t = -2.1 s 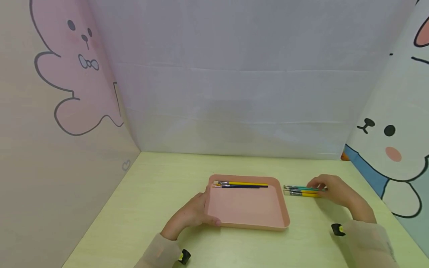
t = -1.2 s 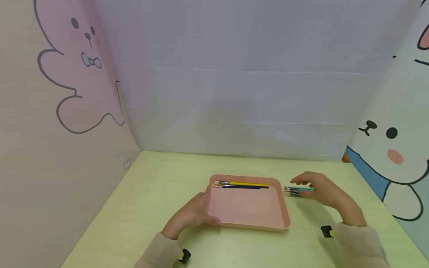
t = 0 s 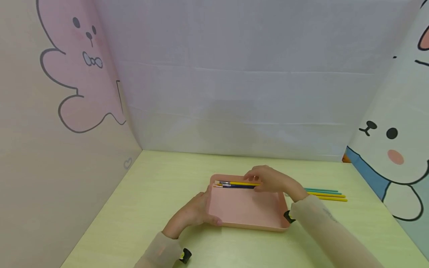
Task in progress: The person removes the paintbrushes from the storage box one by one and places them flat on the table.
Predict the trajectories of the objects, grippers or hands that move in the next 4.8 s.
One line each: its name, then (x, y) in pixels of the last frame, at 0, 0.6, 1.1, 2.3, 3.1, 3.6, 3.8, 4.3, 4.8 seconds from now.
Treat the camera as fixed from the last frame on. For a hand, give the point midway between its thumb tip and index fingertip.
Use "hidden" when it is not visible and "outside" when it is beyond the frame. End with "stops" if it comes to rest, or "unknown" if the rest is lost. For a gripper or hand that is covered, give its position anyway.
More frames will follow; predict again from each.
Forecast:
thin black paintbrush: (239, 188) (239, 188) (237, 187) (236, 193) (237, 194) (241, 189) (245, 188) (259, 187) (280, 188)
right hand: (248, 185) (238, 190) (240, 192) (234, 191) (237, 191) (243, 189) (248, 187) (264, 186) (282, 190)

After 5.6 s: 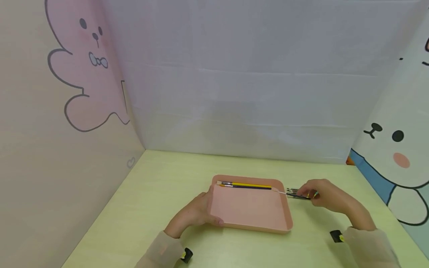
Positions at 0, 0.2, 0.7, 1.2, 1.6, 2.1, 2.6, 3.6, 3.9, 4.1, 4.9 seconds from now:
thin black paintbrush: (300, 197) (305, 194) (306, 191) (320, 191) (319, 195) (317, 196) (316, 198) (316, 196) (318, 201) stops
right hand: (303, 198) (306, 198) (311, 197) (317, 198) (317, 200) (317, 202) (318, 204) (318, 200) (319, 199) (317, 197) (299, 190)

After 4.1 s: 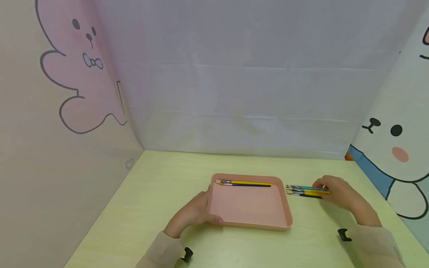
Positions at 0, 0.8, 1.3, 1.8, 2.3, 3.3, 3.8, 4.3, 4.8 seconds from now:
right hand: (316, 194) (299, 188) (269, 181) (246, 185) (242, 190) (242, 192) (245, 193) (245, 191) (245, 190)

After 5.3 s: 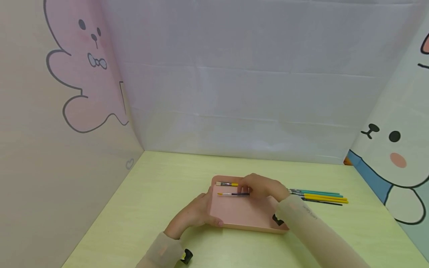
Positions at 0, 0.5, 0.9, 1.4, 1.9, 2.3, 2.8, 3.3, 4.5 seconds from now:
dark blue paintbrush with orange bristles: (244, 194) (251, 189) (264, 188) (284, 190) (300, 196) (308, 197) (312, 196) (316, 196) (319, 201)
right hand: (245, 192) (253, 189) (267, 188) (285, 191) (301, 197) (308, 198) (312, 197) (318, 197) (322, 201)

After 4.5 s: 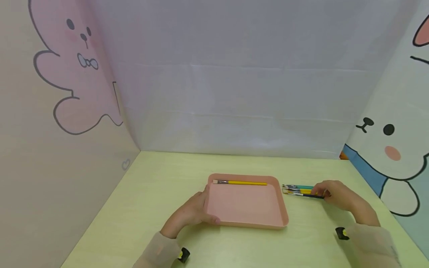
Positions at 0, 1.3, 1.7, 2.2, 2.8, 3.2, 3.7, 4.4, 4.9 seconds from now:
right hand: (319, 197) (317, 197) (317, 197) (315, 195) (306, 192) (294, 187) (266, 179) (244, 183) (239, 188)

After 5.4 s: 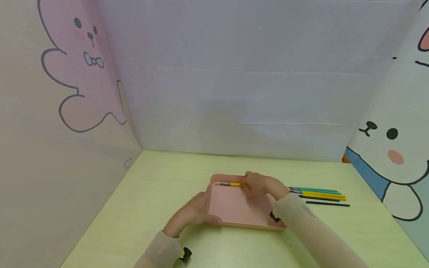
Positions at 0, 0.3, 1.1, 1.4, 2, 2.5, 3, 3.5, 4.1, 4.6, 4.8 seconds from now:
yellow flat paintbrush: (242, 185) (242, 188) (241, 191) (241, 193) (241, 193) (241, 194) (249, 188) (269, 184) (296, 187) (318, 194) (322, 203)
right hand: (243, 191) (242, 192) (246, 194) (246, 194) (248, 194) (247, 193) (258, 187) (277, 186) (302, 191) (326, 199) (328, 204)

